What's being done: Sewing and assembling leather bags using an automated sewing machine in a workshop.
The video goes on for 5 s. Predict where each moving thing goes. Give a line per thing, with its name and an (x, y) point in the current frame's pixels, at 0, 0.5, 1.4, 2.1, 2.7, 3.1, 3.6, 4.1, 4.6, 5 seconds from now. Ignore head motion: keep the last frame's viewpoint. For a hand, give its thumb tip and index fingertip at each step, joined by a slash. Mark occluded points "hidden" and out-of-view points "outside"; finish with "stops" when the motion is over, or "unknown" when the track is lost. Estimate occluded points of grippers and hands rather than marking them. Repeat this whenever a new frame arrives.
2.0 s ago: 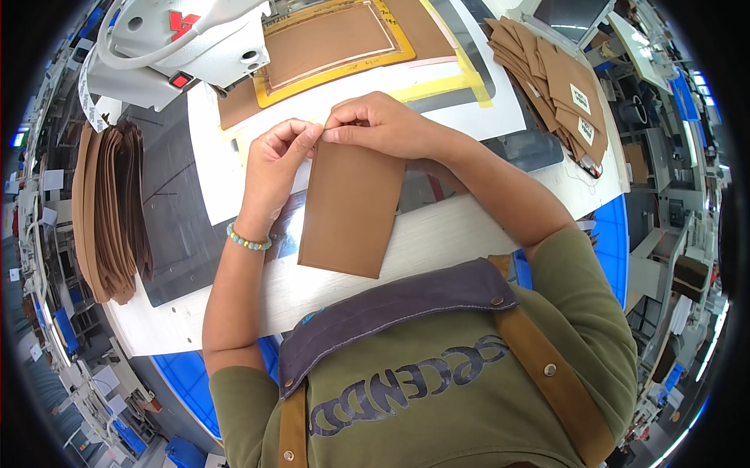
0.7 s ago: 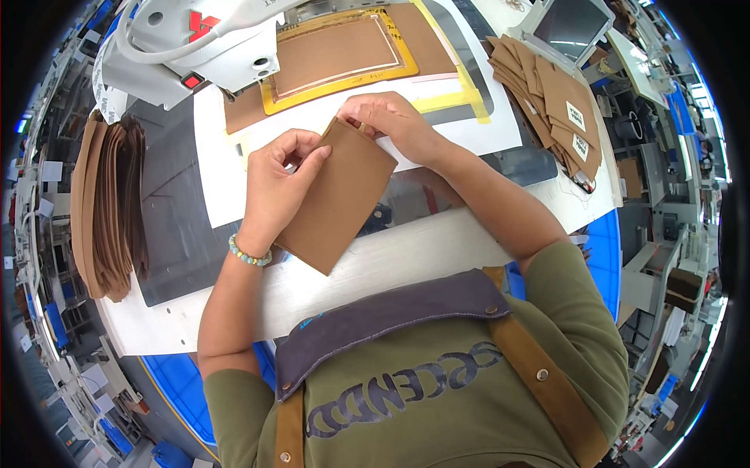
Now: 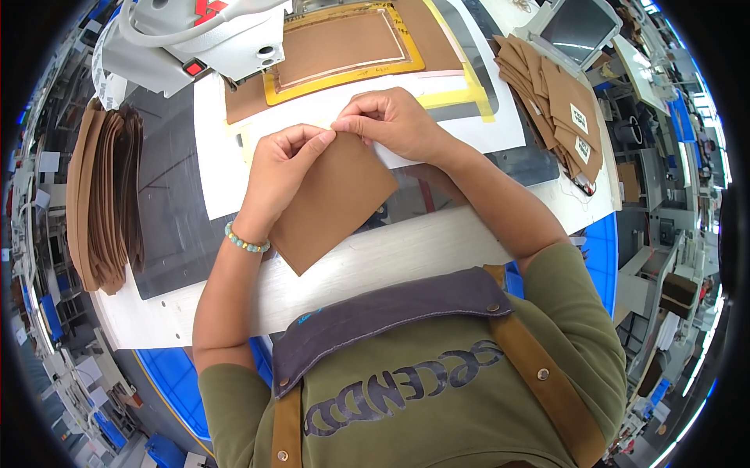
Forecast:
brown pocket piece with white label: (328, 197) (333, 180) (278, 187) (344, 42) (326, 51) (324, 52) (324, 55) (332, 50) (338, 45) (338, 41)
left hand: (329, 137)/(335, 143) (312, 132)/(314, 126) (203, 166)/(279, 100) (210, 134)/(219, 111) (252, 83)/(260, 64) (269, 74)/(281, 51) (264, 73)/(275, 50) (272, 74)/(274, 47) (283, 75)/(276, 44) (281, 69)/(278, 46)
right hand: (336, 127)/(337, 136) (347, 110)/(330, 120) (306, 209)/(293, 182) (367, 37)/(367, 33) (340, 41)/(337, 43) (334, 44)/(327, 46) (329, 45)/(323, 48) (311, 62)/(298, 65) (312, 76)/(283, 89) (311, 76)/(282, 90)

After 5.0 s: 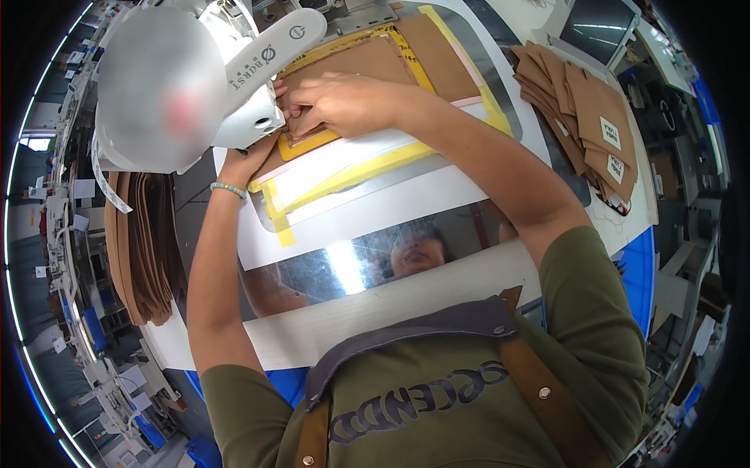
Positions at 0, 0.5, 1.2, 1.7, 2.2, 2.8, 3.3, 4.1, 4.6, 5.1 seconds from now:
brown pocket piece with white label: (346, 77) (344, 83) (340, 81) (342, 79) (347, 78) (347, 75) (346, 77) (349, 129) (358, 143) (366, 136)
left hand: (293, 115)/(287, 90) (290, 112)/(294, 92) (245, 129)/(243, 111) (275, 107)/(274, 97) (273, 120)/(282, 94) (275, 120)/(284, 86) (273, 118)/(280, 85) (255, 159)/(260, 147) (280, 198)/(286, 181) (330, 178)/(332, 140)
right hand: (324, 120)/(297, 138) (320, 138)/(301, 137) (318, 121)/(296, 122) (320, 126)/(295, 133) (327, 125)/(299, 139) (328, 116)/(300, 129) (325, 119)/(302, 128) (330, 122)/(301, 128) (358, 130)/(337, 132) (432, 121)/(408, 98)

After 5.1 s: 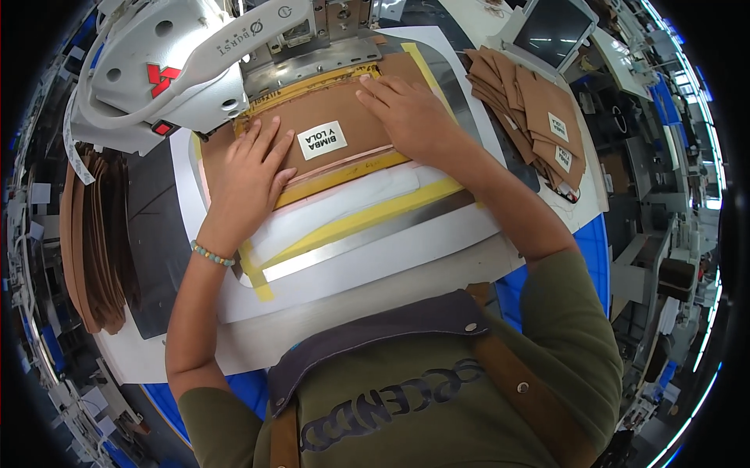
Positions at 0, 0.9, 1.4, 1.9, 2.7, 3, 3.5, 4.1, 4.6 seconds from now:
brown pocket piece with white label: (322, 129) (322, 130) (317, 129) (292, 140) (243, 163) (225, 175) (215, 173) (213, 172) (211, 163)
left hand: (285, 170)/(289, 132) (291, 167)/(290, 130) (288, 168)/(280, 133) (276, 167)/(271, 136) (273, 173)/(270, 143) (266, 173)/(259, 143) (238, 207)/(243, 175) (249, 219)/(260, 183) (248, 200)/(262, 174)
right hand: (386, 116)/(365, 94) (384, 112)/(364, 92) (381, 104)/(362, 96) (355, 115)/(333, 106) (311, 130)/(287, 124) (296, 137)/(270, 132) (328, 160)/(293, 158) (297, 196)/(273, 191) (298, 184)/(272, 179)

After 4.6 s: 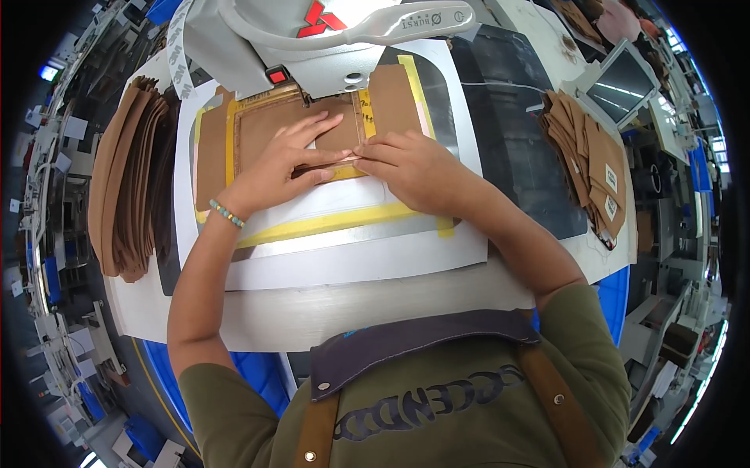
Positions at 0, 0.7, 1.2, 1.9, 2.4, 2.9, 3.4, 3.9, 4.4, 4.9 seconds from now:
brown pocket piece with white label: (295, 132) (302, 100) (301, 94) (301, 94) (301, 94) (301, 94) (270, 121) (195, 281) (207, 313) (220, 306)
large brown bag panel: (300, 132) (300, 132) (300, 132) (298, 99) (371, 87) (397, 82) (262, 137) (200, 273) (209, 298) (222, 289)
left hand: (328, 178)/(348, 156) (321, 129)/(334, 116) (252, 123)/(258, 105) (217, 132)/(214, 112) (298, 108)/(300, 93) (307, 95)/(307, 102) (199, 210)/(200, 224) (181, 359)/(182, 341) (195, 374)/(186, 351) (202, 370)/(198, 377)
right hand: (384, 175)/(361, 164) (398, 146)/(379, 136) (397, 143)/(381, 134) (327, 194)/(306, 178) (379, 181)/(358, 160) (401, 169)/(385, 150) (411, 167)/(389, 149) (420, 162)/(393, 144) (425, 157)/(399, 138) (423, 155)/(397, 134)

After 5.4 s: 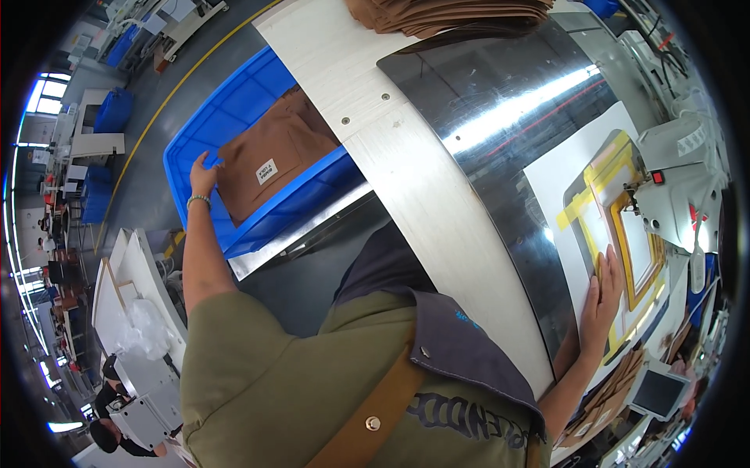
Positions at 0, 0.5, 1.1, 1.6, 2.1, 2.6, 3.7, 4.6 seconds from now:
wide white backing paper: (598, 238) (598, 238) (602, 248) (590, 269) (598, 272) (593, 253) (594, 250) (591, 265)
left hand: (215, 163)/(213, 148) (449, 107)/(466, 88) (573, 227)/(594, 206) (572, 220)/(579, 205) (577, 218)/(580, 208) (575, 227)/(598, 213) (578, 227)/(584, 212) (578, 211)/(594, 200)
right hand: (599, 281)/(604, 254) (600, 276)/(606, 255) (597, 285)/(607, 267) (614, 322)/(636, 306) (605, 308)/(627, 298) (583, 271)/(604, 253) (605, 271)/(609, 265) (661, 260)/(656, 257)

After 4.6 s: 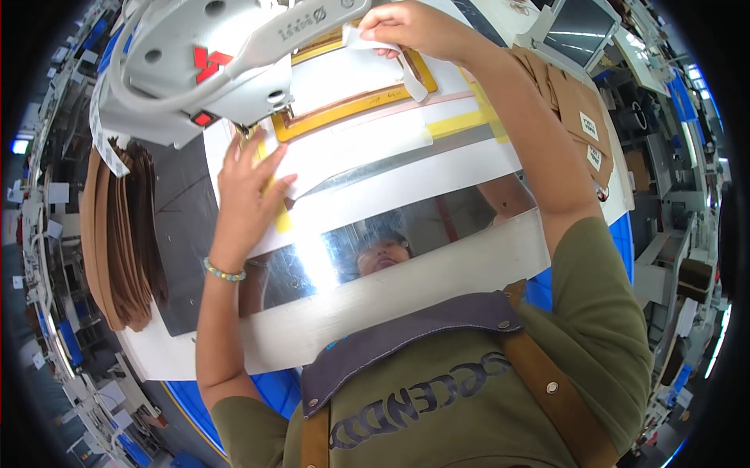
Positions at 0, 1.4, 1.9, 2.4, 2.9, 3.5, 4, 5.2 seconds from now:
large brown bag panel: hidden hidden hidden hidden (89, 243) (79, 239) (78, 243) (216, 165)
left hand: (286, 179)/(277, 150) (297, 170)/(280, 132) (298, 169)/(280, 133) (304, 166)/(281, 136) (212, 186)/(192, 157) (92, 228)/(91, 224) (105, 211)/(103, 209) (174, 248)/(172, 230)
right hand: (361, 37)/(360, 43) (391, 77)/(392, 76) (396, 79)/(398, 82) (386, 46)/(374, 52) (347, 90)/(329, 86) outside (496, 444)/(483, 450) (323, 152)/(321, 149)

